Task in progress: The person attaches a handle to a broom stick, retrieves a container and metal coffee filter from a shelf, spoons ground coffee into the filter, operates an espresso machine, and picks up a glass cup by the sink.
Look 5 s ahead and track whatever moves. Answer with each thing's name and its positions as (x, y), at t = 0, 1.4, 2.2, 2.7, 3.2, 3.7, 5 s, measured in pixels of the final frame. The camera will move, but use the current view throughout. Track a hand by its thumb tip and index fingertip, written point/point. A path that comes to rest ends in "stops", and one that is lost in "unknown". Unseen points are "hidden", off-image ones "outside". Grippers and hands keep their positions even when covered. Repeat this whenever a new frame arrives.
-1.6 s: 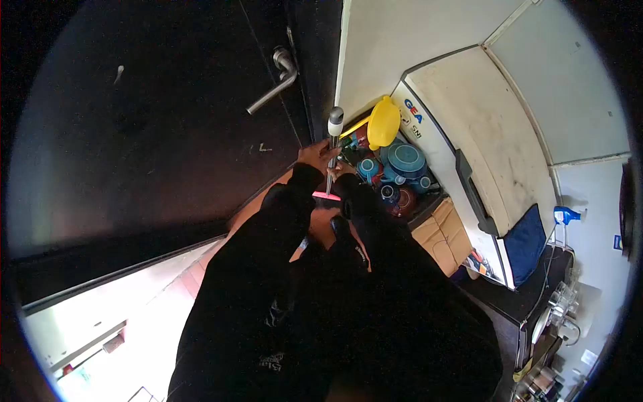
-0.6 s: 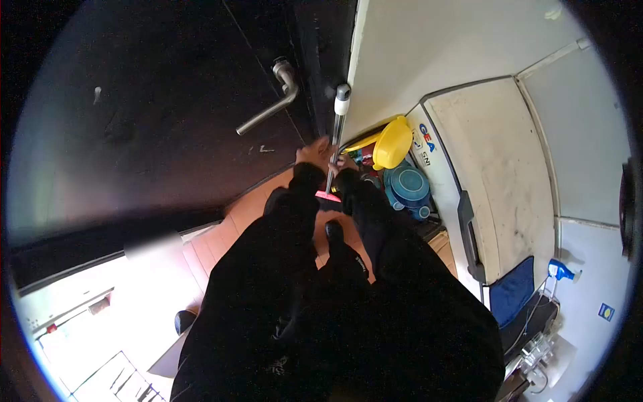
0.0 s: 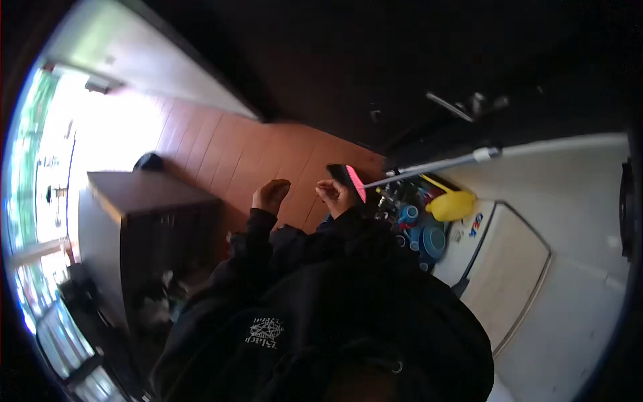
red dustpan with orange handle: hidden (196, 313) (194, 326) (179, 330) (191, 307) (182, 327) (158, 357)
left hand: (286, 187)/(286, 183) (197, 337)/(201, 324) (207, 314)/(203, 315) (199, 305)/(197, 306) (178, 320)/(173, 319) (164, 351)/(160, 352) (117, 361)/(114, 361)
right hand: (317, 188)/(319, 186) (198, 327)/(194, 320) (182, 326)/(183, 320) (144, 342)/(144, 338) (203, 296)/(196, 289) (205, 317)/(199, 314) (168, 353)/(165, 348)

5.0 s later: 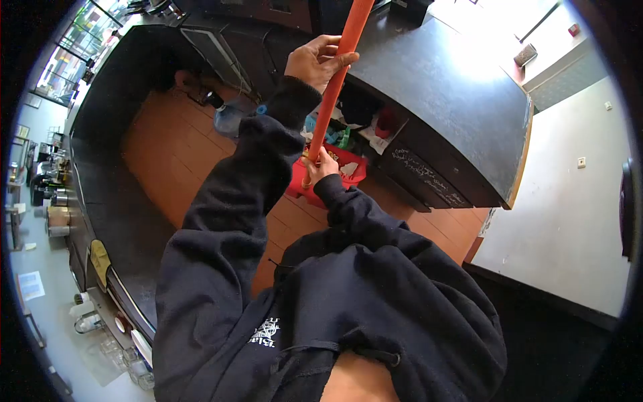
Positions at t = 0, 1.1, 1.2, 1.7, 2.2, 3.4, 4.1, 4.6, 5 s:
red dustpan with orange handle: (327, 173) (327, 148) (326, 149) (324, 144) (315, 147) (385, 240) (423, 297) (436, 315) (443, 317)
left hand: (356, 59)/(347, 42) (388, 17)/(382, 5) (383, 26)/(379, 11) (375, 18)/(371, 6) (319, 18)/(320, 9) (472, 265)/(478, 259) (460, 335)/(465, 331) (468, 334)/(474, 332) (491, 346)/(494, 349)
right hand: (305, 158)/(313, 153) (306, 107)/(316, 104) (309, 106)/(318, 104) (307, 109)/(315, 109) (291, 124)/(300, 123) (392, 238)/(395, 249) (498, 381)/(505, 381) (499, 374)/(500, 372) (479, 364)/(481, 363)

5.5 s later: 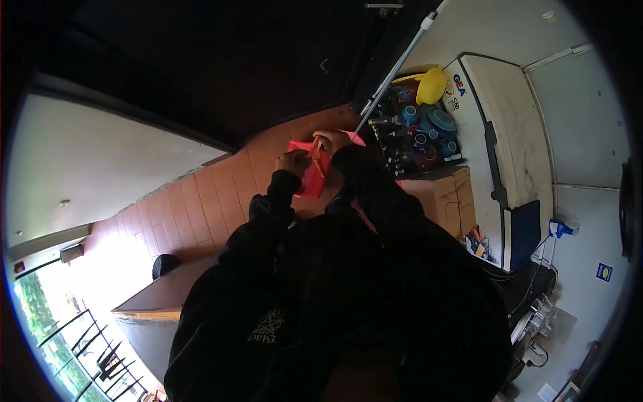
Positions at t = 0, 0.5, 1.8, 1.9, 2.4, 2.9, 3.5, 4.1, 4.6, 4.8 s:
red dustpan with orange handle: (311, 169) (321, 156) (326, 165) (326, 165) (326, 165) (326, 165) (326, 165) hidden hidden hidden
left hand: (309, 160)/(306, 153) (344, 140)/(337, 138) (343, 134)/(344, 134) (337, 142)/(340, 144) (335, 186)/(334, 188) (380, 252)/(381, 249) (417, 355)/(416, 353) (416, 387)/(414, 385) (442, 394)/(441, 393) (445, 395)/(443, 393)
right hand: (320, 137)/(314, 132) (344, 118)/(341, 113) (380, 157)/(380, 154) (377, 179)/(378, 176) (367, 232)/(369, 228) (384, 300)/(386, 297) (404, 376)/(402, 371) (393, 398)/(392, 395) outside outside

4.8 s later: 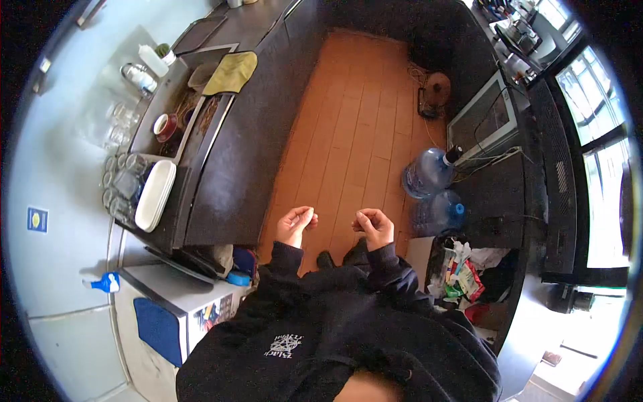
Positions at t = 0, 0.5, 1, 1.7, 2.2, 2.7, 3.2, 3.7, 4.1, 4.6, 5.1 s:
left hand: (309, 212)/(310, 210) (333, 115)/(336, 119) unknown
right hand: (360, 213)/(359, 214) (378, 116)/(375, 118) (402, 82)/(400, 83) (380, 21)/(378, 23) (375, 5)/(373, 7) outside outside outside outside outside outside

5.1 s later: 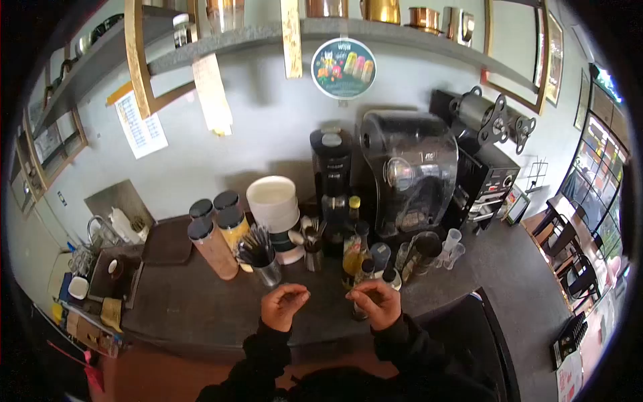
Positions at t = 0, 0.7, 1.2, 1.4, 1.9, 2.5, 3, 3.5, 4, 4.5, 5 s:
short clear coffee container with black lid: (327, 7) (327, 7) (327, 7) outside outside (349, 8) (329, 58) (246, 191) (227, 277) (232, 297) (232, 295)
left hand: (305, 295)/(304, 290) (314, 88)/(294, 58) outside outside outside outside (318, 40)/(305, 42) (247, 200)/(222, 177) (227, 289)/(207, 267) (234, 307)/(217, 292) (236, 307)/(218, 292)
right hand: (357, 296)/(356, 291) (409, 108)/(416, 88) (338, 9)/outside (335, 5)/outside (337, 6)/(341, 5) outside (323, 50)/(337, 48) (253, 210)/(273, 176) (234, 295)/(244, 265) (237, 312)/(246, 288) (239, 308)/(248, 283)

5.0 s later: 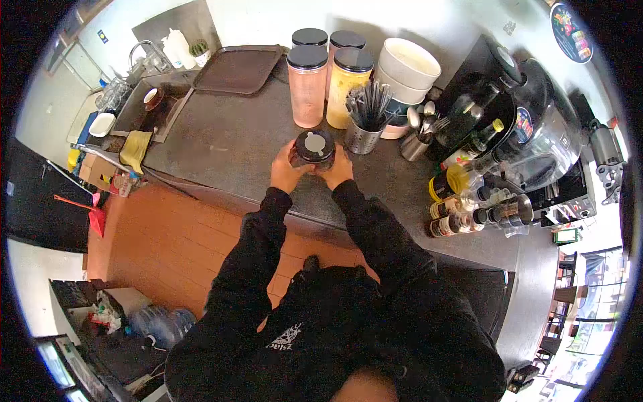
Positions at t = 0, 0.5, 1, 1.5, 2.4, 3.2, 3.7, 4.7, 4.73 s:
gold metal pitcher: hidden hidden hidden hidden hidden hidden (469, 136) (342, 189) (342, 189)
left hand: (312, 165)/(296, 140) (306, 133)/(293, 116) (526, 90)/(529, 79) unknown
right hand: (313, 167)/(336, 142) (343, 151)/(359, 127) (564, 140)/(568, 127) unknown

